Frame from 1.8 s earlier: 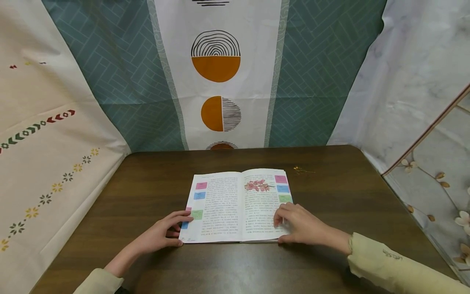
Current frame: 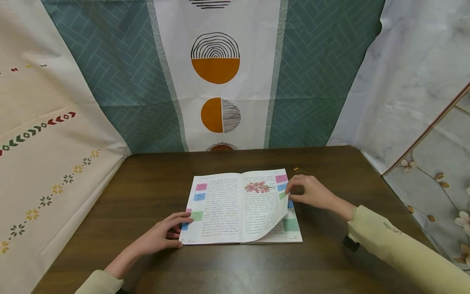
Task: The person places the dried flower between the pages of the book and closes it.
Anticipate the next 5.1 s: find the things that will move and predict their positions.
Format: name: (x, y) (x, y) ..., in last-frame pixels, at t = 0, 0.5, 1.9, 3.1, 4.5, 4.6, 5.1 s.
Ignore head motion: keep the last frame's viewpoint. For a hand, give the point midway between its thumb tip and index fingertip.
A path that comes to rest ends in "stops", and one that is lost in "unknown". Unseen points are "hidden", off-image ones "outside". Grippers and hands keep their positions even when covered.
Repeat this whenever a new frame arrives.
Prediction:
right hand: (285, 197) (279, 180) (234, 161) (209, 169) (191, 192) stops

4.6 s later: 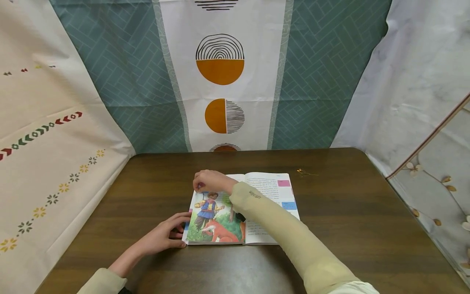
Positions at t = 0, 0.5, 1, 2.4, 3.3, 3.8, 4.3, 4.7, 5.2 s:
right hand: (194, 193) (195, 195) (194, 196) (200, 188) (250, 167) (284, 162) (308, 165) (314, 171) (316, 175)

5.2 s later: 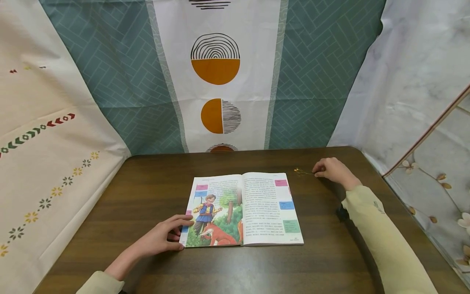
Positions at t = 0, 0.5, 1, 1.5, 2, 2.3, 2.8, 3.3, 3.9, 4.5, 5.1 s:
dried yellow flower sprig: (303, 171) (303, 174) (301, 173) (302, 172) (301, 172) (299, 171) (290, 168) (278, 174) (264, 182) (259, 197) (257, 203)
right hand: (313, 174) (313, 174) (312, 173) (312, 174) (313, 175) (311, 175) (303, 170) (291, 173) (276, 182) (269, 192) (267, 197)

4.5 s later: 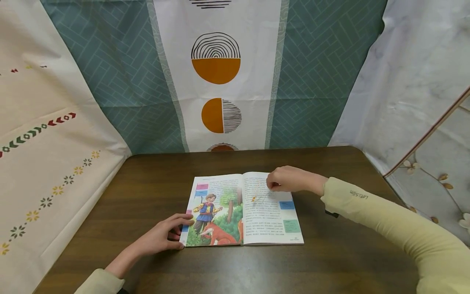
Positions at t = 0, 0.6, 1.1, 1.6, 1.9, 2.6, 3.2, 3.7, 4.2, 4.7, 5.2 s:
left hand: (188, 236) (187, 236) (188, 236) (188, 236) (187, 236) (191, 231) (190, 228) (186, 229) (186, 229) stops
right hand: (270, 191) (268, 196) (267, 197) (267, 198) (267, 197) (275, 197) (287, 209) (293, 224) stops

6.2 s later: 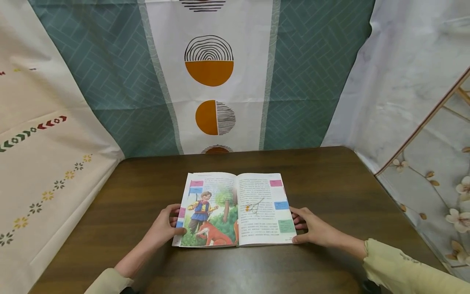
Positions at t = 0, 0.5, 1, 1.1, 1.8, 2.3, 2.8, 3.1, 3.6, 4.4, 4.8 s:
illustrated storybook: (236, 210) (235, 209) (237, 207) (238, 207) (247, 206) (258, 207) (261, 206) (262, 206) (264, 208) stops
left hand: (182, 220) (188, 213) (189, 200) (189, 195) (210, 176) (230, 166) (249, 163) (264, 167) (277, 177) (281, 186) (280, 188)

